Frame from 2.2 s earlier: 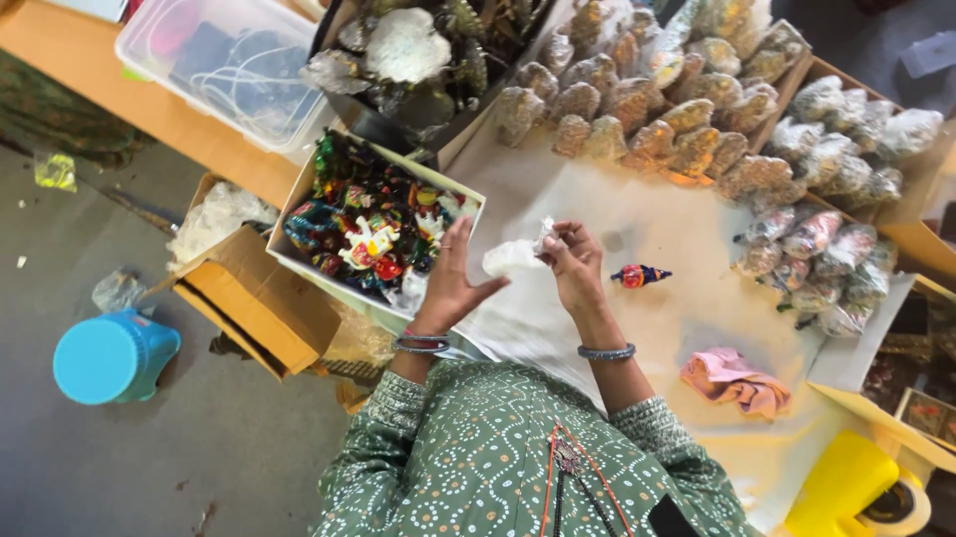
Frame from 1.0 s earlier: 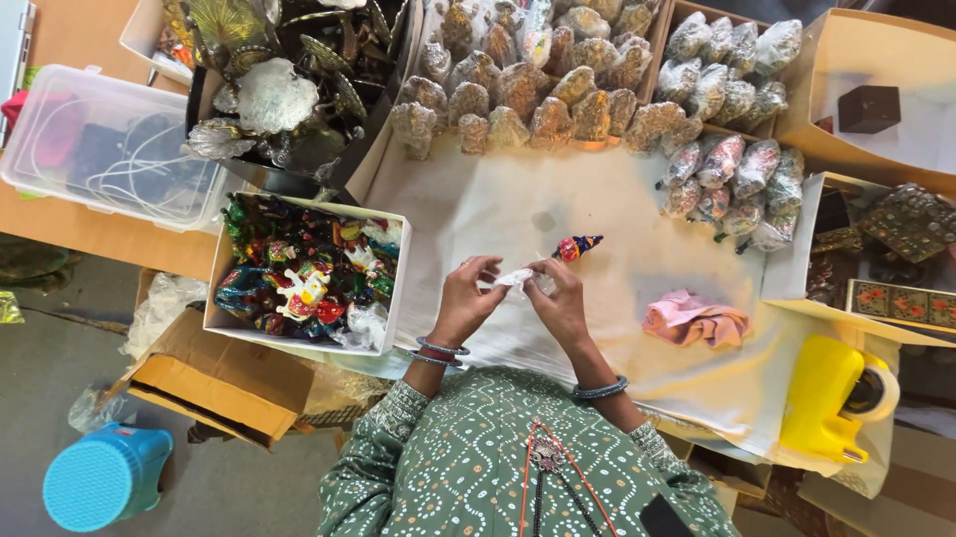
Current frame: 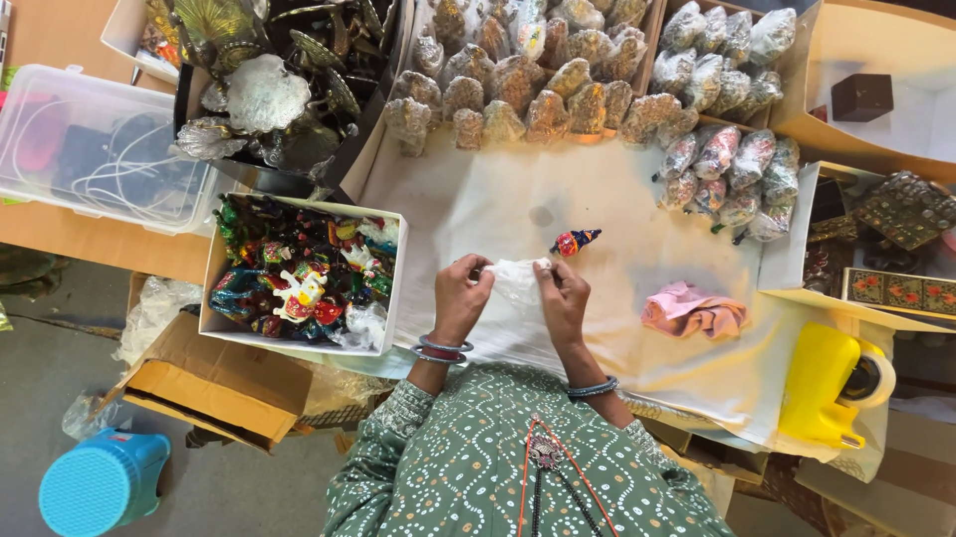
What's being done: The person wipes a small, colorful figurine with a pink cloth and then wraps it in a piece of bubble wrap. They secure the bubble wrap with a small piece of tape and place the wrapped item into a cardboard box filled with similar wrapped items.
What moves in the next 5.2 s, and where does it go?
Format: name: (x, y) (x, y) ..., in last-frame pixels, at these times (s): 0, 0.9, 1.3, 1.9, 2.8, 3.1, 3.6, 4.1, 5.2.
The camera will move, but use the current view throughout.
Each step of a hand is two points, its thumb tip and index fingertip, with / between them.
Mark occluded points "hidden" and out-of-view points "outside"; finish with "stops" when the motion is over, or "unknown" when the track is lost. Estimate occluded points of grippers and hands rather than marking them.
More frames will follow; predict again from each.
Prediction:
piece of clear bubble wrap: (514, 282) (514, 289) (509, 284) (518, 280) (551, 289) (581, 290) (620, 303) (622, 320) (577, 266)
left hand: (487, 269)/(487, 266) (479, 270)/(486, 260) (469, 256)/(477, 247) (494, 276)/(499, 272) (473, 249)/(481, 263) (555, 255)/(530, 232) (622, 279)/(609, 290) (610, 287)/(612, 291) (533, 242)/(537, 245)
right hand: (538, 264)/(539, 276) (553, 257)/(547, 263) (551, 261)/(543, 262) (540, 273)/(542, 250) (606, 288)/(606, 279) (630, 293)/(629, 284) (635, 297)/(626, 292) (640, 312)/(636, 309) (623, 244)/(623, 248)

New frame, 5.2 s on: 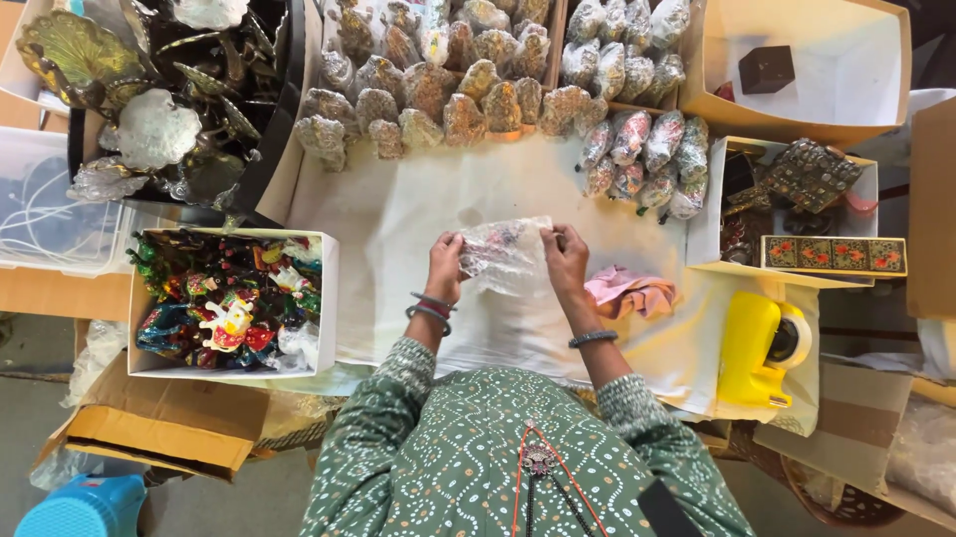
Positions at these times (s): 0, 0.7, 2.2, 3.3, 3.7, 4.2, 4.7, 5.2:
small red and blue painted figurine: (500, 237) (500, 237) (501, 240) (493, 262) (499, 267) (502, 266) stops
piece of clear bubble wrap: (505, 254) (489, 227) (504, 239) (515, 262) stops
left hand: (460, 234)/(465, 237) (447, 222)/(446, 228) (502, 256)/(494, 227) (499, 269)/(502, 258) (506, 276)/(508, 261) (495, 265)/(505, 264) (493, 261)/(505, 259) (502, 266)/(513, 261)
right hand: (544, 228)/(546, 232) (521, 200)/(526, 211) (514, 241)/(506, 225) (553, 261)/(555, 244) (565, 252)/(558, 239) (551, 260)/(555, 231) (531, 279)/(530, 269) (549, 266)/(554, 245)

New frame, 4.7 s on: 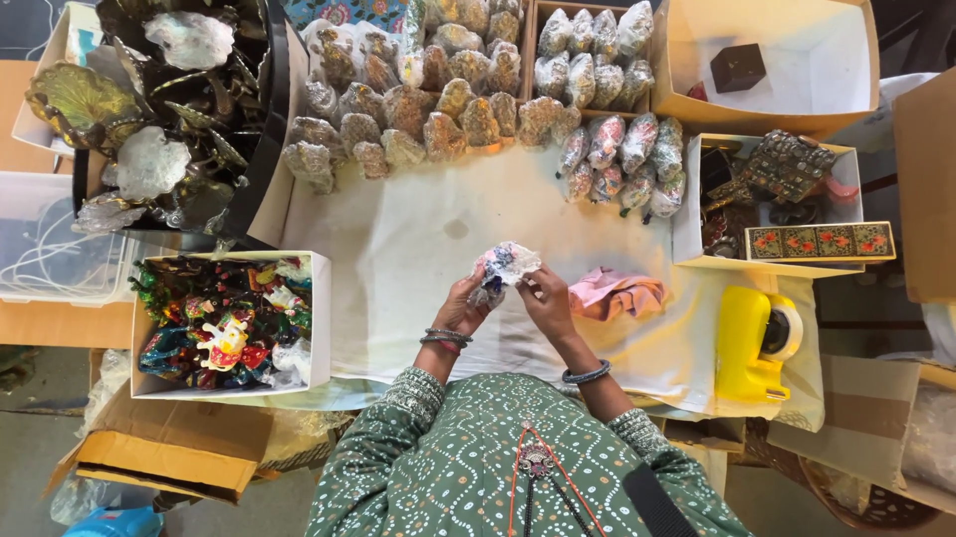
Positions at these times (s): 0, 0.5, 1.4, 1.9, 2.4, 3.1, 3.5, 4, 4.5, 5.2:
left hand: (479, 267)/(492, 265) (487, 270)/(499, 266) (486, 267)/(502, 262) (492, 268)/(502, 255) (486, 266)/(501, 261) (486, 268)/(505, 266) (486, 262)/(513, 274) (495, 265)/(498, 250) (491, 268)/(493, 246) (499, 274)/(494, 246)
right hand: (518, 283)/(517, 273) (530, 266)/(532, 245) (516, 270)/(534, 254) (530, 264)/(531, 257) (517, 272)/(522, 259) (512, 267)/(512, 230) (511, 258)/(509, 241) (520, 261)/(510, 247) (506, 263)/(517, 249) (508, 274)/(502, 264)

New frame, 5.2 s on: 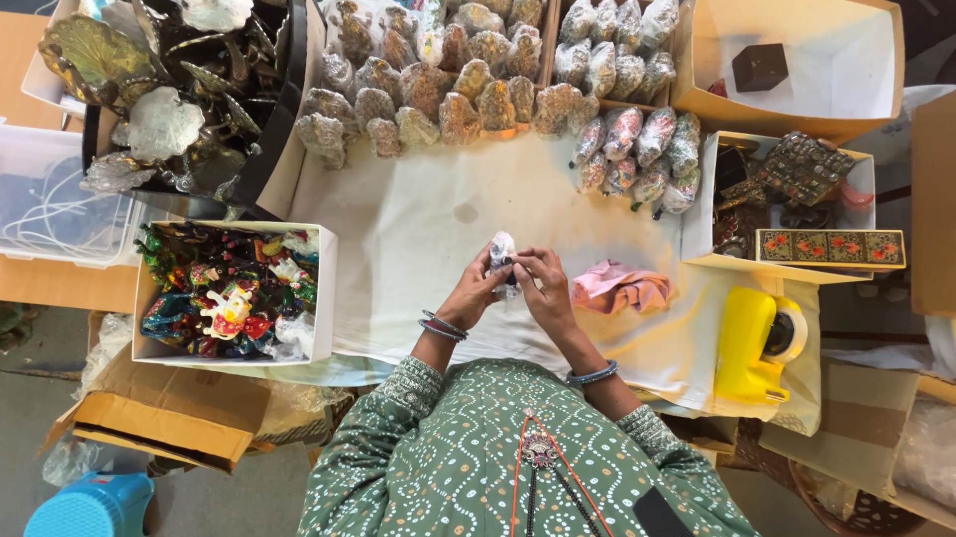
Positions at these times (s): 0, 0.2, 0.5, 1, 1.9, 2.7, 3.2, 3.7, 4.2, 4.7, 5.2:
piece of clear bubble wrap: (502, 255) (494, 256) (495, 257) (494, 259) (510, 257) (521, 267) (521, 270) (517, 266) (509, 265) stops
left hand: (507, 266)/(502, 238) (502, 261)/(492, 242) (501, 258)/(494, 244) (504, 260)/(493, 247) (517, 271)/(506, 244) (518, 280)/(516, 248) stops
right hand: (517, 267)/(511, 256) (523, 268)/(507, 256) (522, 276)/(518, 262) (516, 291)/(513, 285) (526, 263)/(528, 243) (531, 267)/(536, 245) (542, 279)/(543, 272) (539, 276)/(538, 263) (524, 273)/(522, 258) (523, 271)/(531, 251) (524, 274)/(524, 248)

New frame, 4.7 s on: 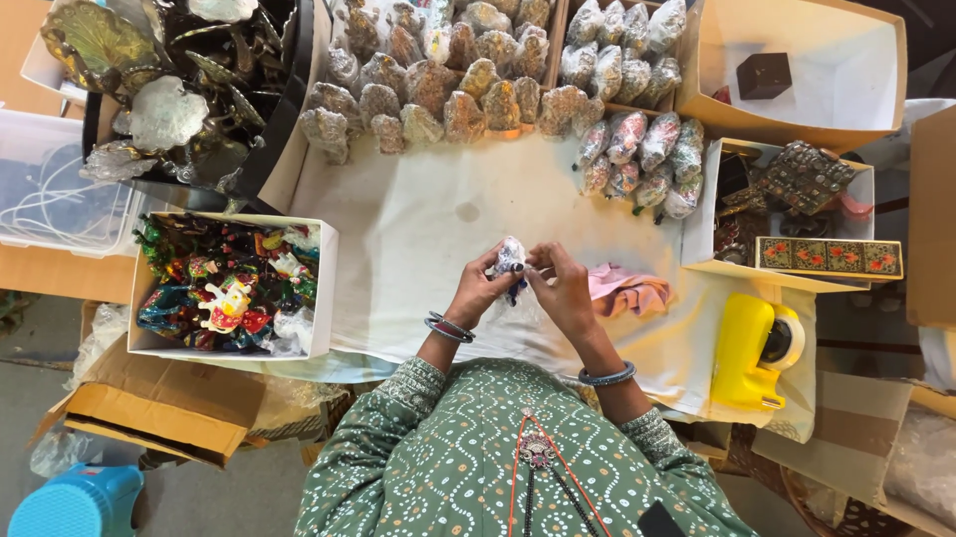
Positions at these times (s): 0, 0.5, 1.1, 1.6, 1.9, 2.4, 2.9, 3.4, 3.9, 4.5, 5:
small red and blue painted figurine: (511, 267) (509, 274) (513, 281) (516, 281) (518, 281) (508, 270) (498, 266) (497, 265) (486, 255) (485, 255) (492, 262)
piece of clear bubble wrap: (511, 260) (510, 266) (513, 275) (516, 278) (518, 278) (508, 267) (498, 266) (497, 265) (486, 254) (485, 254) (490, 259)
left hand: (517, 275)/(511, 242) (516, 277)/(518, 250) (521, 293)/(526, 263) (504, 269)/(509, 255) (514, 286)/(519, 257) (512, 274)/(517, 254) (502, 264)/(504, 252) (501, 263)/(501, 249) (501, 257)/(481, 237) (498, 256)/(480, 237) (503, 264)/(491, 247)
right hand: (526, 270)/(534, 250) (526, 273)/(527, 248) (518, 289)/(521, 238) (522, 283)/(520, 245) (522, 281)/(523, 243) (524, 271)/(517, 263) (523, 273)/(519, 263) (518, 269)/(518, 264) (505, 284)/(512, 277) (496, 292)/(498, 284) (511, 281)/(518, 277)

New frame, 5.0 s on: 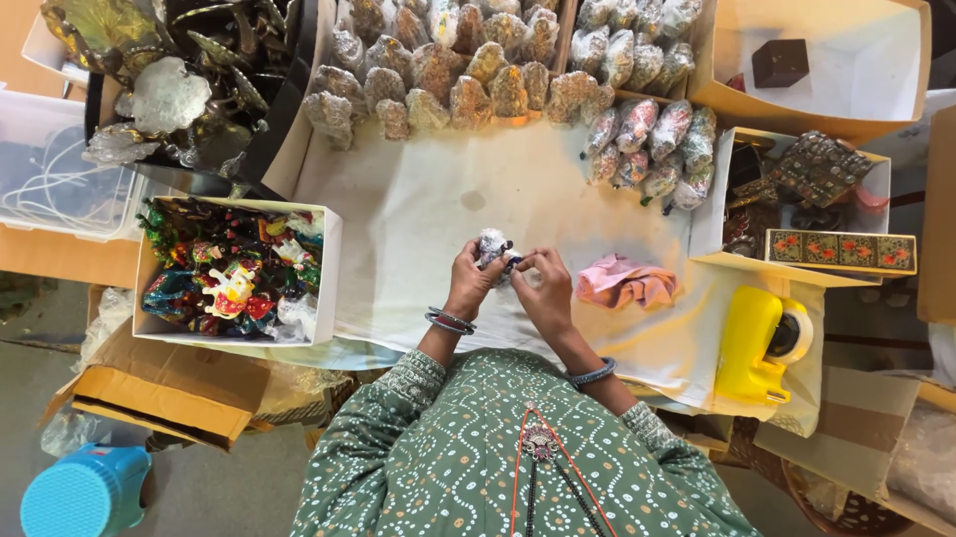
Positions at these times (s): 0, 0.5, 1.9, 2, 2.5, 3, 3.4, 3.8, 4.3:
left hand: (507, 256)/(495, 239) (499, 248)/(498, 238) (513, 256)/(493, 232) (512, 258)/(494, 233) (509, 258)/(498, 234) (505, 259)/(499, 237) (510, 263)/(511, 250) (514, 264)/(513, 250) (488, 243)/(482, 235)
right hand: (515, 273)/(522, 269) (550, 266)/(556, 247) (521, 265)/(529, 261) (521, 264)/(529, 260) (515, 262)/(519, 252) (516, 276)/(509, 262) (526, 272)/(521, 260) (531, 264)/(526, 264) (517, 290)/(522, 263)

